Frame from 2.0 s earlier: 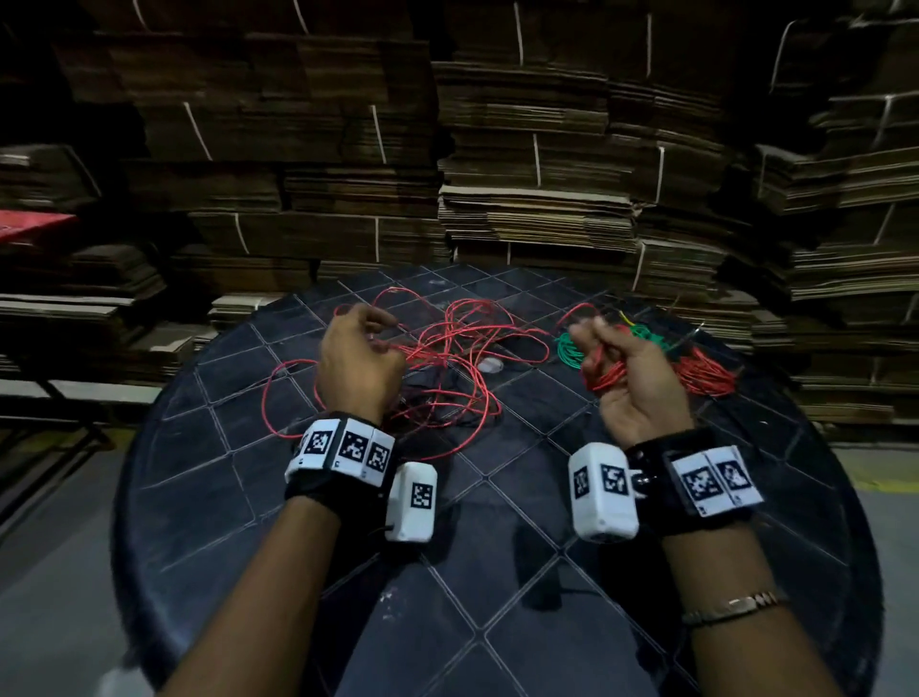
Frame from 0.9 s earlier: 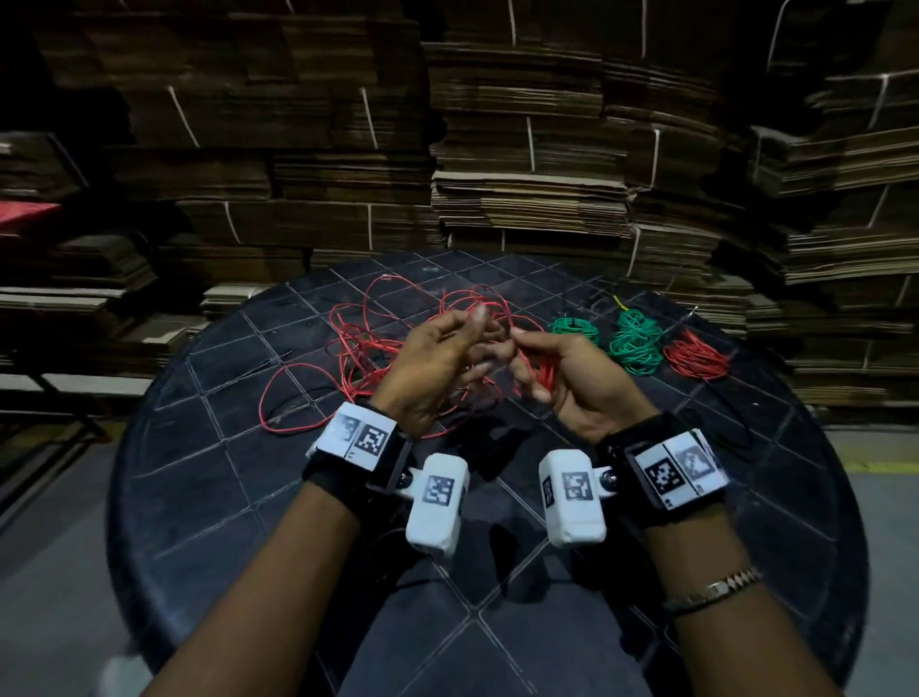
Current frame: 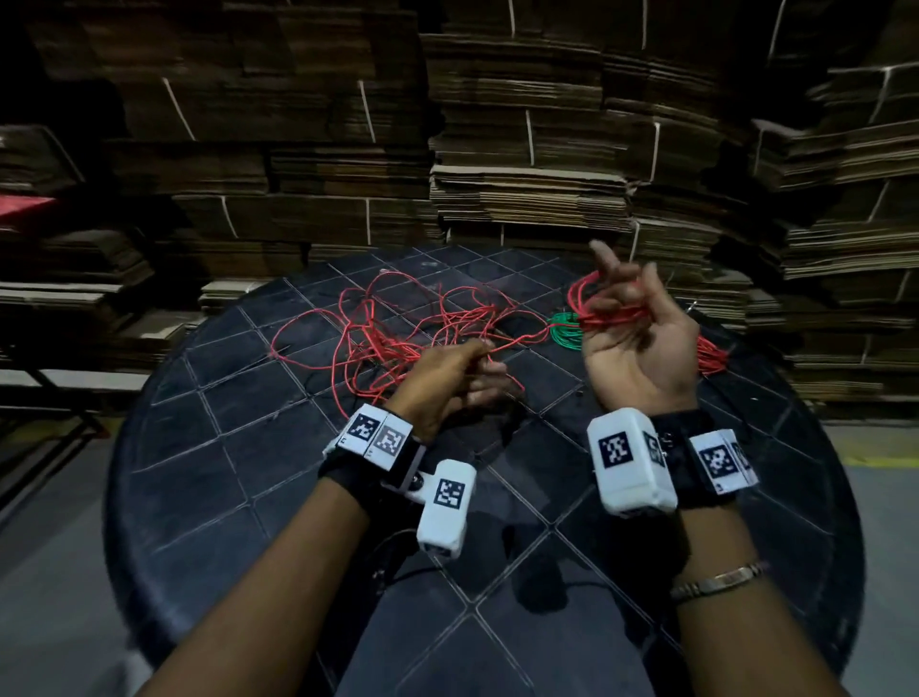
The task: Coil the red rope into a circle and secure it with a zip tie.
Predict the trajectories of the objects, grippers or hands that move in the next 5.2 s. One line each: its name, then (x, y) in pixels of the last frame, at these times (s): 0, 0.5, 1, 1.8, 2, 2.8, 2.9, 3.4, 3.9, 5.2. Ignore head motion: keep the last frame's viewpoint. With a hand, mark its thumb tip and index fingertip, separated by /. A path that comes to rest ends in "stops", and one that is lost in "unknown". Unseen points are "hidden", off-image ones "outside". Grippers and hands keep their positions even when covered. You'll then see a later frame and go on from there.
red rope: (603, 300) (526, 362) (541, 340) (591, 300) (651, 290) (511, 362) (499, 359) (525, 350) (586, 316) (621, 290)
tangled red rope: (376, 339) (363, 323) (378, 354) (362, 362) (362, 362) (362, 362) (362, 362) (362, 362) (372, 339) (353, 361)
left hand: (492, 346)/(500, 356) (462, 302)/(472, 291) (404, 280)/(397, 264) (479, 381)/(488, 369) (480, 393)/(502, 387) (418, 301)/(433, 318) (403, 281)/(415, 306) (422, 289)/(442, 339) (514, 362)/(514, 379) (456, 316)/(468, 346)
right hand: (643, 269)/(593, 252) (488, 359)/(494, 379) (508, 338)/(506, 371) (629, 253)/(607, 305) (683, 264)/(656, 241) (466, 354)/(474, 376) (454, 370)/(469, 392) (556, 277)/(491, 346) (549, 301)/(559, 300) (657, 258)/(629, 250)

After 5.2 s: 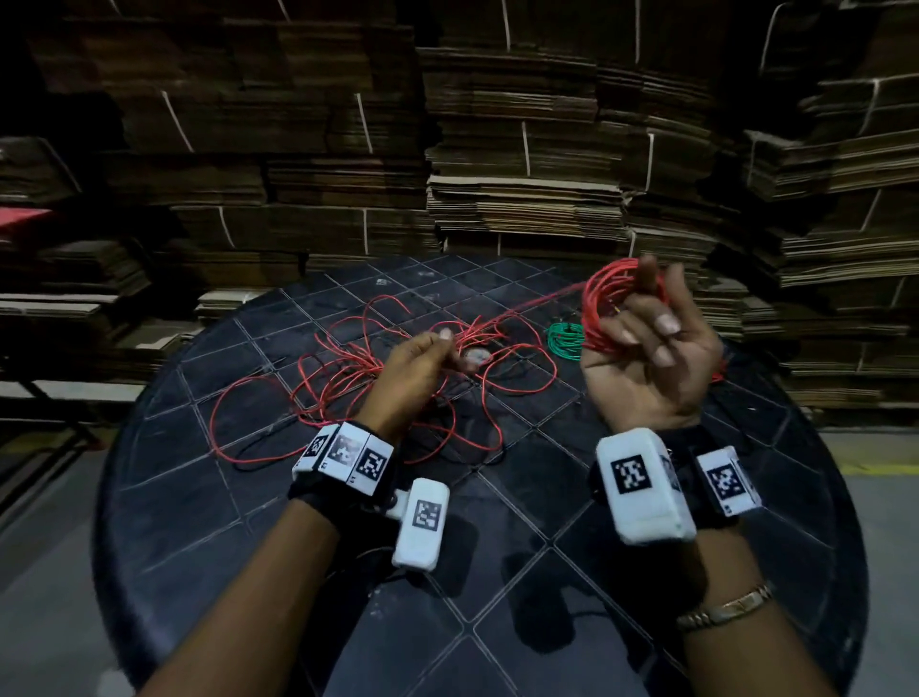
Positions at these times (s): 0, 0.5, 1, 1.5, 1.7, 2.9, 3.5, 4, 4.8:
red rope: (617, 302) (591, 326) (516, 380) (569, 369) (572, 369) (518, 397) (516, 394) (504, 400) (515, 399)
left hand: (452, 328)/(464, 359) (494, 349)/(498, 385) (478, 332)/(472, 365) (454, 325)/(457, 331) (518, 391)/(507, 433) (498, 351)/(514, 391) (508, 361)/(522, 359) (505, 362)/(523, 375) (510, 368)/(516, 363)
right hand: (653, 270)/(624, 263) (566, 305)/(555, 308) (477, 359)/(478, 395) (556, 325)/(542, 347) (554, 324)/(539, 342) (511, 320)/(496, 400) (521, 317)/(468, 379) (491, 325)/(475, 398) (497, 336)/(503, 359)

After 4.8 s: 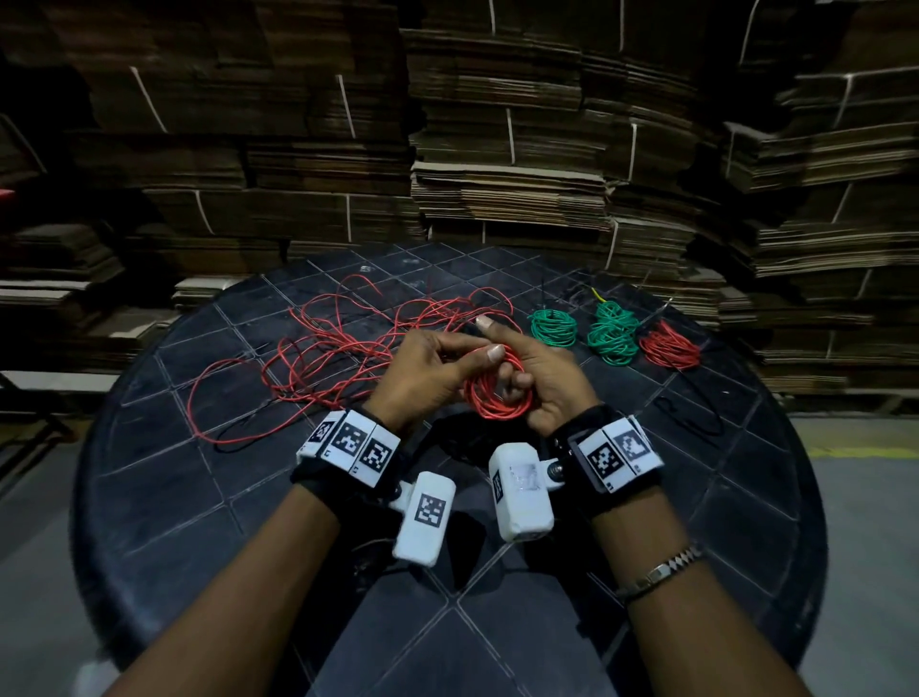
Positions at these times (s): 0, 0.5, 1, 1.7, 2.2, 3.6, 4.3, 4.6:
red rope: (498, 382) (469, 359) (501, 355) (500, 357) (483, 354) (467, 348) (424, 326) (439, 331)
black zip tie: hidden hidden hidden hidden hidden (668, 364) (478, 349) (448, 334)
left hand: (493, 352)/(499, 346) (463, 328)/(467, 328) (475, 337)/(498, 325) (486, 343)/(488, 296) (465, 333)/(477, 311) (449, 324)/(454, 302) (407, 297)/(408, 274) (426, 305)/(429, 278)
right hand: (480, 320)/(486, 343) (479, 346)/(473, 324) (505, 331)/(498, 317) (503, 331)/(505, 327) (493, 328)/(491, 320) (635, 333)/(640, 326) (448, 337)/(447, 356) (456, 338)/(458, 345)

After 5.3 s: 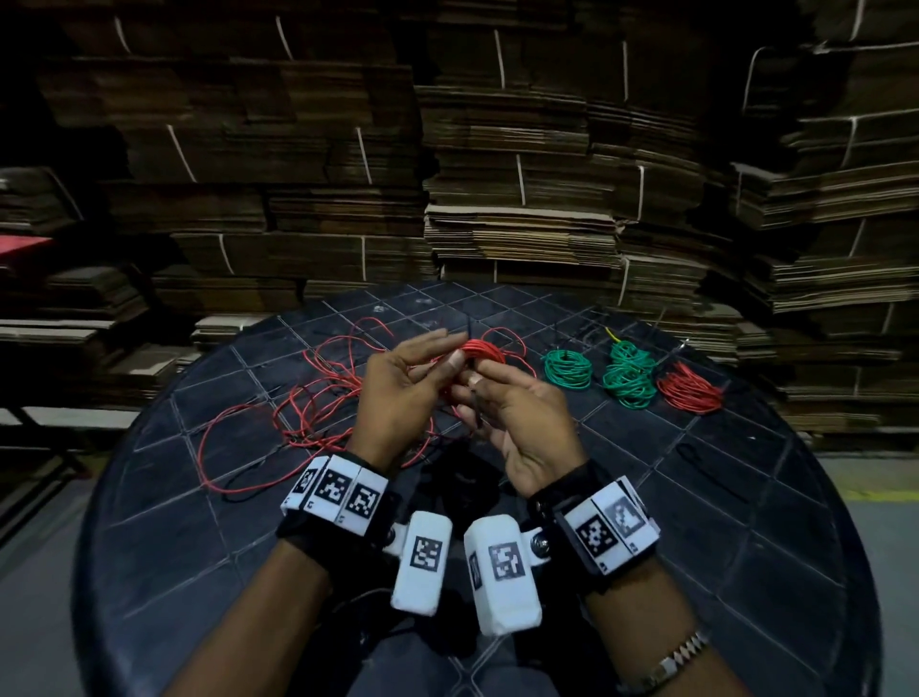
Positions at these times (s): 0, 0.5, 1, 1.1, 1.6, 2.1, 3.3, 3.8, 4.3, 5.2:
red rope: (474, 365) (471, 375) (436, 381) (438, 384) (460, 396) (469, 413) (470, 415) (474, 417) (483, 421) (476, 429)
black zip tie: (470, 342) (485, 371) (474, 354) (476, 354) (499, 379) (495, 370) (497, 369) (502, 365) (499, 372) (502, 356)
left hand: (455, 360)/(458, 338) (455, 366)/(459, 344) (423, 358)/(426, 341) (425, 360)/(427, 343) (458, 369)/(460, 341) (476, 386)/(480, 359) (477, 384)/(484, 362) (481, 387)/(489, 357) (486, 391)/(496, 366) (476, 395)/(488, 375)
right hand: (471, 380)/(471, 363) (467, 378)/(460, 371) (484, 374)/(456, 359) (489, 368)/(466, 356) (523, 362)/(508, 373) (517, 361)/(508, 376) (510, 367)/(506, 380) (501, 381)/(504, 400) (505, 365)/(514, 360) (501, 372)/(503, 366)

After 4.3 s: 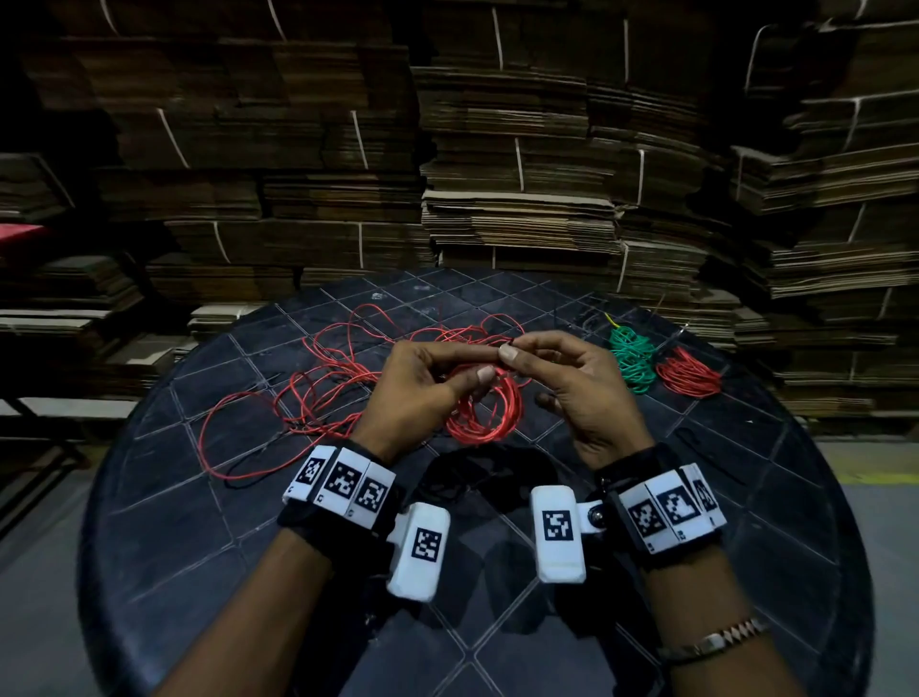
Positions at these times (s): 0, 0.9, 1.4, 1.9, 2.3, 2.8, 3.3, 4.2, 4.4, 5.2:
red rope: (484, 405) (477, 414) (485, 424) (493, 421) (490, 420) (481, 412) (492, 401) (598, 382) (596, 383) (578, 362)
tangled red rope: (333, 385) (333, 385) (333, 385) (333, 385) (333, 385) (333, 385) (333, 385) (333, 385) (333, 385) (354, 385)
black zip tie: (500, 356) (503, 341) (525, 311) (549, 316) (549, 318) (545, 323) (538, 315) hidden hidden hidden
left hand: (487, 375)/(496, 351) (477, 380)/(488, 360) (480, 390)/(495, 377) (486, 392)/(498, 374) (481, 389)/(493, 370) (481, 383)/(488, 365) (478, 357)/(480, 349) (474, 367)/(482, 363) (475, 367)/(482, 363) (415, 343)/(422, 342)
right hand: (506, 350)/(514, 344) (501, 357)/(503, 351) (512, 349)/(515, 350) (525, 349)/(531, 349) (524, 349)/(528, 346) (507, 361)/(509, 362) (506, 392)/(514, 385) (610, 396)/(611, 357) (600, 410)/(608, 376) (549, 365)/(568, 354)

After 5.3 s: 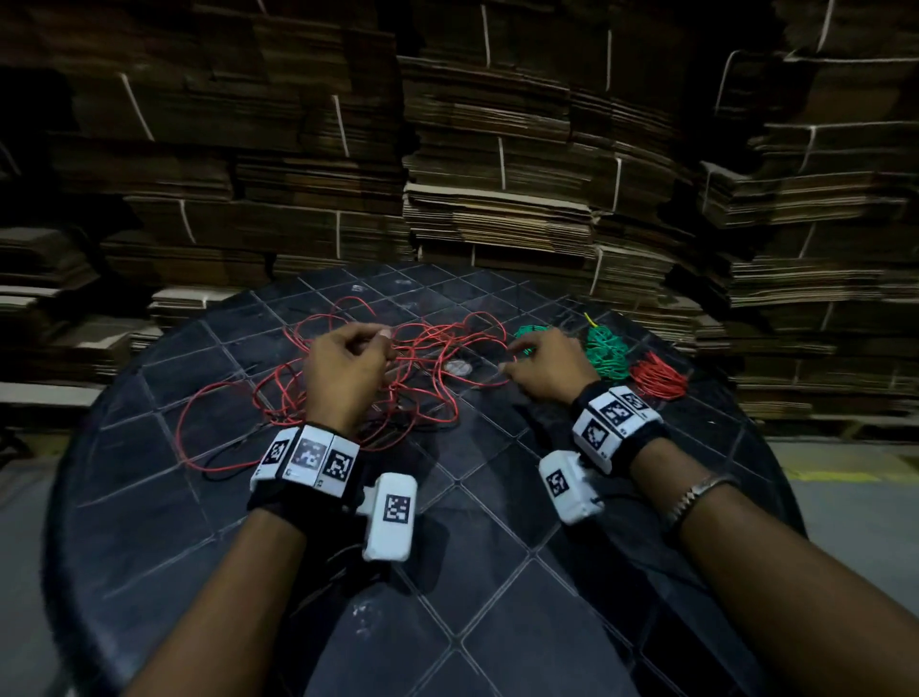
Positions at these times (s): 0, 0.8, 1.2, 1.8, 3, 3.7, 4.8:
tangled red rope: (347, 379) (340, 350) (338, 351) (322, 365) (384, 397) (389, 383) (329, 386)
left hand: (383, 330)/(390, 330) (457, 353)/(441, 374) (324, 295)/(338, 329) (440, 330)/(446, 345) (285, 440)/(261, 468) (324, 288)/(352, 305) (387, 450)/(372, 433)
right hand: (499, 369)/(507, 355) (513, 232)/(511, 230) (582, 275)/(580, 276) (462, 341)/(466, 345) (477, 391)/(488, 395) (469, 401)/(476, 402) (494, 381)/(489, 324)

